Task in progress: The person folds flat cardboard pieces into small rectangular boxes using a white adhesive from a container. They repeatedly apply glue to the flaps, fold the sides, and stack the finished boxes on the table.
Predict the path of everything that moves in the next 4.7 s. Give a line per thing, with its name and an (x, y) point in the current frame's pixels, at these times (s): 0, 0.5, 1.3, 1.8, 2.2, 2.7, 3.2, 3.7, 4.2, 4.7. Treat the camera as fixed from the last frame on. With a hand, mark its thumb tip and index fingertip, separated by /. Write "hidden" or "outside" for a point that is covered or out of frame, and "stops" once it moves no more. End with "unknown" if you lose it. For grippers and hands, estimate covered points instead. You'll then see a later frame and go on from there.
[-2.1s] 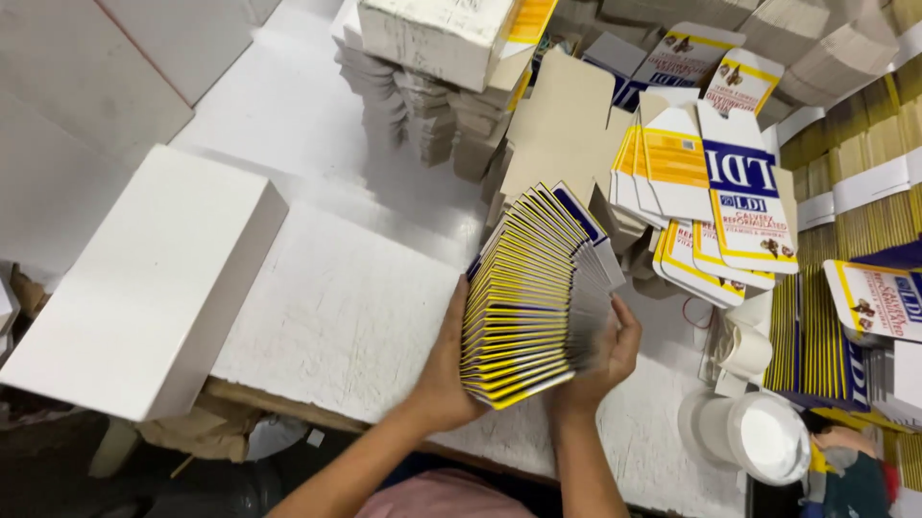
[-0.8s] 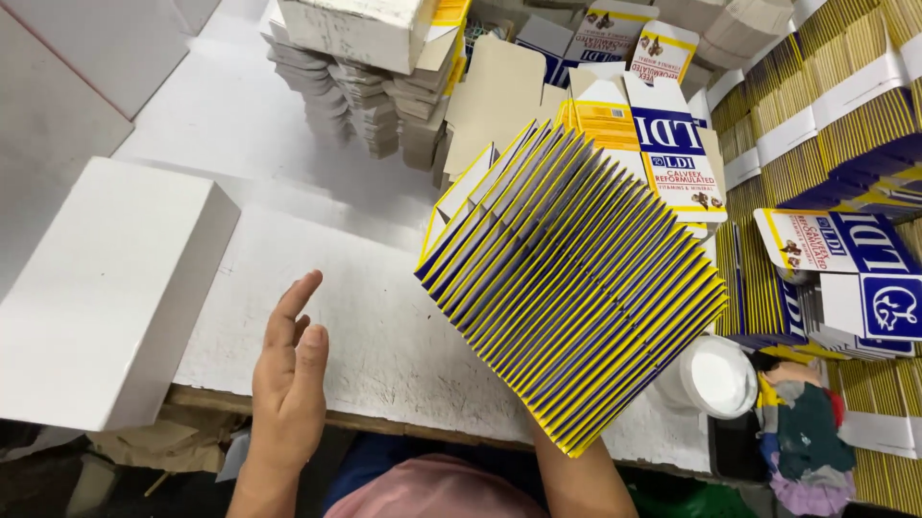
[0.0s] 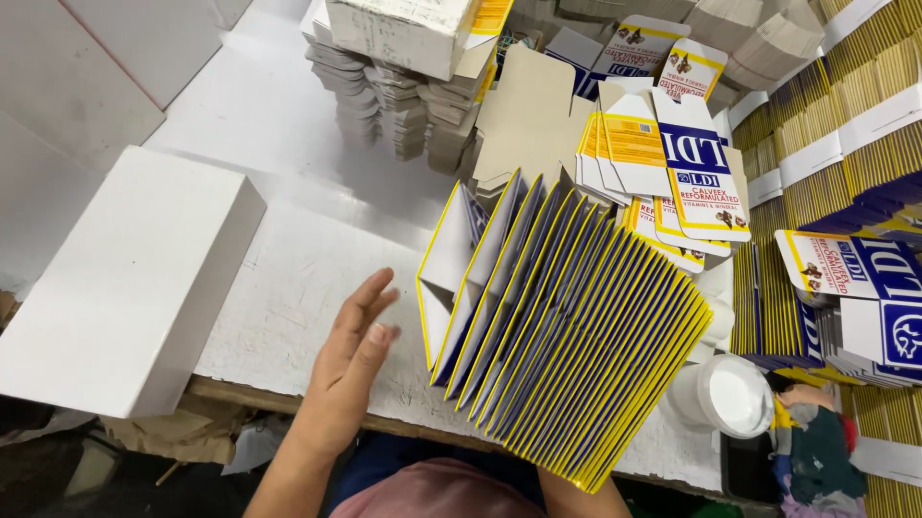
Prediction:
stack of folded LDI cartons: (562, 328) (513, 349) (513, 350) (507, 328) (505, 322) (501, 328) (501, 330) (496, 333) (499, 332) (492, 337)
left hand: (385, 324)/(387, 276) (516, 452)/(414, 322) (530, 452)/(433, 315) (490, 388)/(427, 282) (494, 402)/(426, 318) (498, 393)/(413, 323) (500, 394)/(416, 322) (503, 397)/(423, 330) (469, 425)/(416, 320) (464, 414)/(419, 287)
right hand: (616, 307)/(591, 292) (586, 292)/(590, 280) (586, 301)/(604, 290) (578, 330)/(574, 306) (575, 323)/(581, 304) (574, 321)/(579, 301) (571, 326)/(579, 303) (564, 323)/(571, 305) (570, 323)/(578, 301) (563, 292)/(570, 273)

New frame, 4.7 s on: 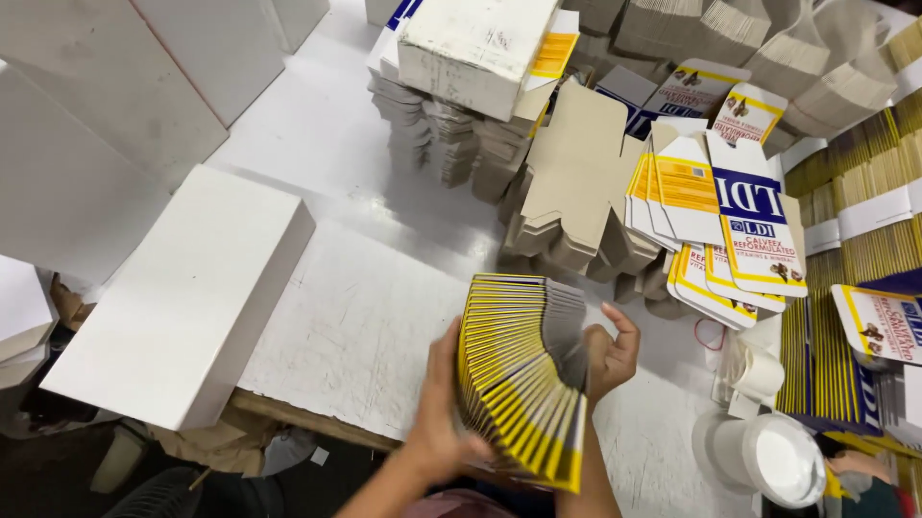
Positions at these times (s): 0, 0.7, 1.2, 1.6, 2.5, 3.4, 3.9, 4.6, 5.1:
stack of folded LDI cartons: (524, 371) (527, 395) (508, 354) (290, 115) (318, 44) (324, 88) (329, 87) (339, 111) (316, 93)
left hand: (496, 455)/(454, 316) (517, 446)/(428, 353) (479, 398)/(446, 325) (271, 213)/(203, 112) (297, 26)/(301, 31) (307, 56)/(323, 78) (313, 56)/(348, 74) (322, 87)/(369, 50) (327, 52)/(323, 49)
right hand: (597, 327)/(605, 309) (598, 336)/(606, 321) (564, 331)/(582, 308) (547, 312)/(550, 289) unknown

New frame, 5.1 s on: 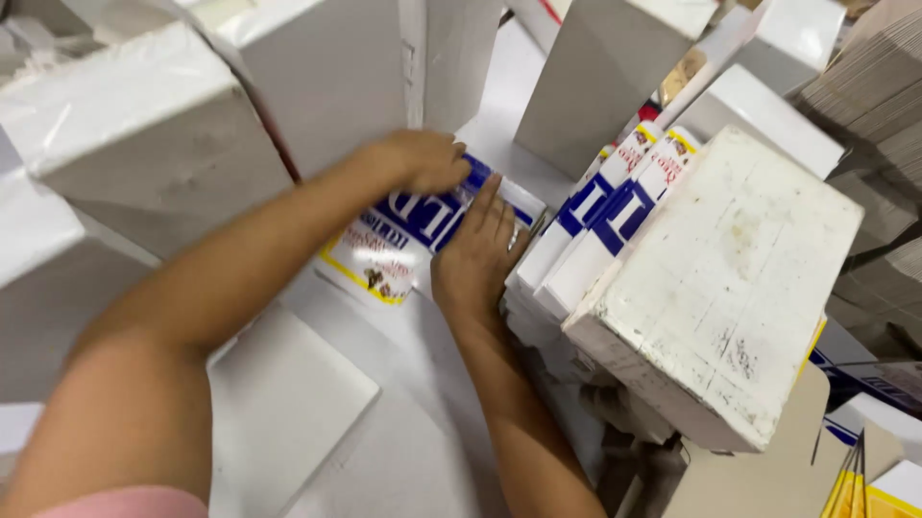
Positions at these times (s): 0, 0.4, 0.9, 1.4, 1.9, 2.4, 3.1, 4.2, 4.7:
stack of folded LDI cartons: (429, 223) (437, 249) (446, 252) (439, 248) (456, 230) (426, 232) (419, 235) (420, 228) (421, 223)
long white block: (281, 410) (281, 410) (281, 410) (281, 410) (281, 410) (281, 410) outside outside outside
smooth white block: (58, 288) (58, 288) (58, 288) (58, 288) (58, 288) (58, 288) (58, 288) (58, 288) (142, 404)
left hand: (455, 181)/(451, 166) (454, 205)/(454, 154) (467, 183)/(470, 141) (458, 202)/(460, 152) (444, 240)/(446, 186) (334, 506)/(274, 358) outside/(230, 421) (58, 376)/outside (123, 467)/(74, 363)
right hand: (463, 236)/(500, 180) (455, 208)/(498, 175) (468, 206)/(502, 171) (459, 217)/(491, 181) (447, 284)/(475, 239) (435, 286)/(463, 241) (435, 302)/(459, 248) (438, 291)/(463, 240) (435, 286)/(459, 235)

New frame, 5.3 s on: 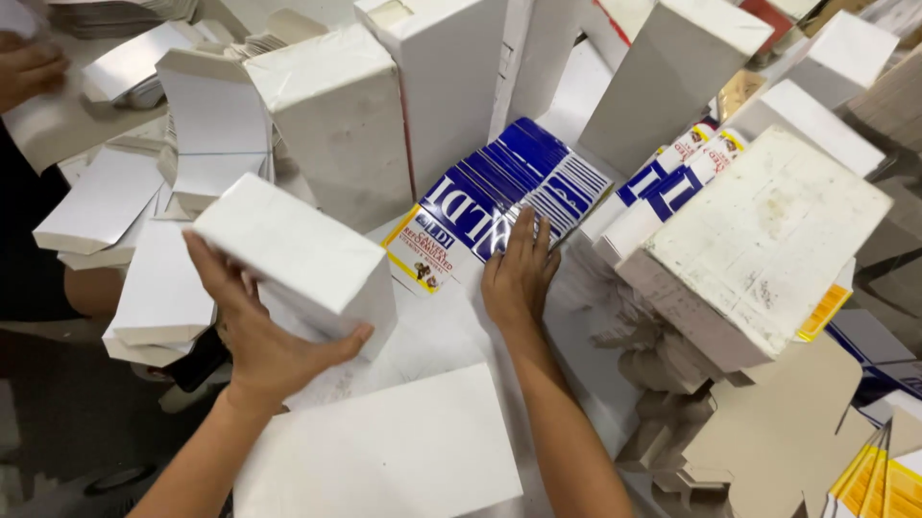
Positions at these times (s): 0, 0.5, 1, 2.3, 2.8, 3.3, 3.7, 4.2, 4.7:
stack of folded LDI cartons: (497, 201) (546, 172) (544, 234) (461, 245) stops
long white block: (382, 453) (382, 453) (382, 453) (384, 453) (385, 435) (378, 407) (403, 375) (411, 366) (386, 387)
smooth white block: (300, 266) (443, 224) (523, 175) (514, 175) stops
left hand: (361, 335)/(181, 249) (470, 279)/(404, 135) (583, 188)/(561, 96) (468, 484)/(491, 392) (474, 477)/(478, 349) (482, 433)/(477, 342) (483, 386)/(484, 347) (486, 382)/(488, 342) (470, 406)/(483, 322)
right hand: (497, 256)/(528, 211) (501, 257)/(542, 213) (502, 266)/(573, 228) (521, 268)/(555, 221) (560, 306)/(599, 255) (707, 13)/outside (680, 70)/outside (670, 64)/outside (720, 10)/outside

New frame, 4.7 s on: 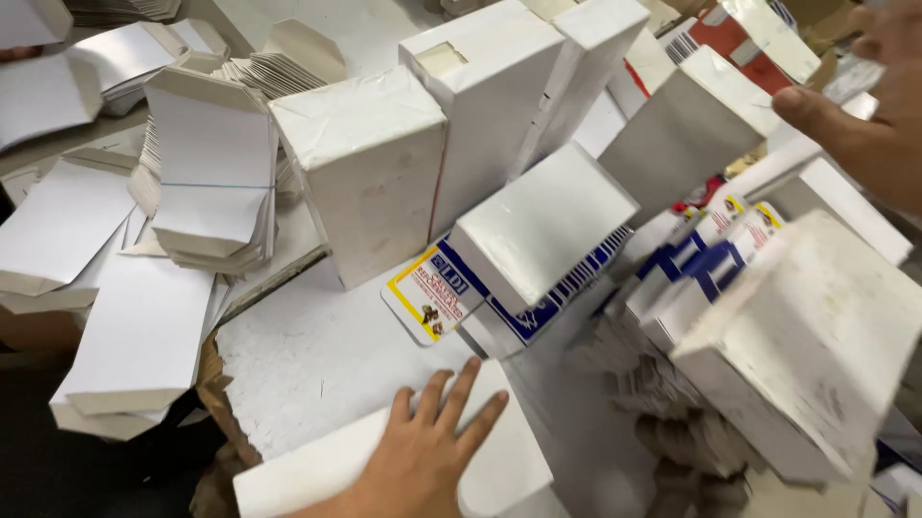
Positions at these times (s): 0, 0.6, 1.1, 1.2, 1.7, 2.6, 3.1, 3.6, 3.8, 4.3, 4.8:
long white block: (396, 460) (398, 497) outside outside (285, 509) (278, 341) (321, 382) (355, 414) stops
left hand: (479, 480)/(500, 391) (479, 505)/(490, 382) (396, 418)/(219, 353) (362, 376)/(188, 311) (281, 342)/(143, 274) (29, 84)/(185, 97) unknown
right hand: (778, 116)/(855, 21) outside outside outside outside outside outside outside outside outside outside

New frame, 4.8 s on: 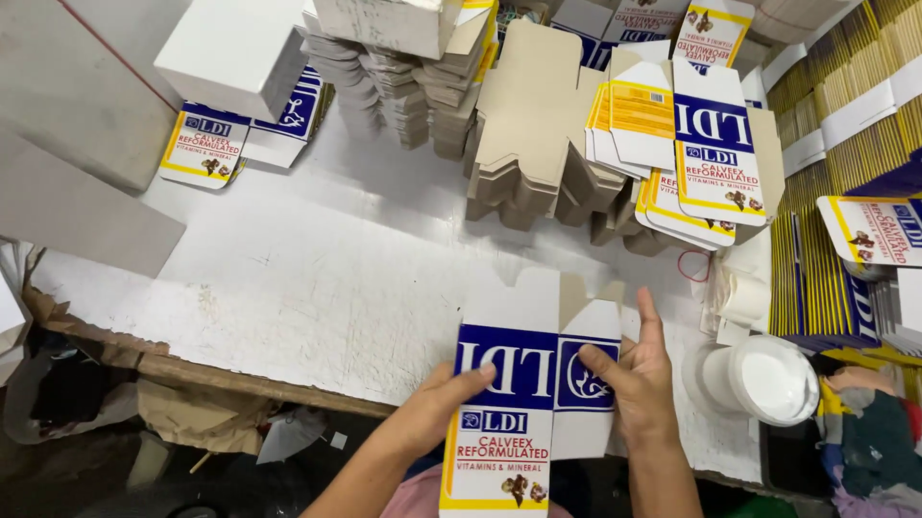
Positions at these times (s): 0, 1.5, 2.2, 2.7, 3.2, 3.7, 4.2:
flat LDI carton: (530, 381) (514, 394) (515, 399) (519, 398) (510, 402) (524, 416) (494, 399)
left hand: (496, 384)/(504, 364) (489, 370)/(492, 325) (524, 419)/(492, 339) (524, 419)/(488, 338) (524, 415)/(484, 336) (506, 377)/(493, 343) (485, 346)/(477, 336)
right hand: (582, 363)/(624, 298) (655, 391)/(711, 344) (723, 422)/(760, 390) (608, 382)/(609, 349) (542, 372)/(528, 337) (611, 366)/(635, 333) (561, 350)/(589, 309)

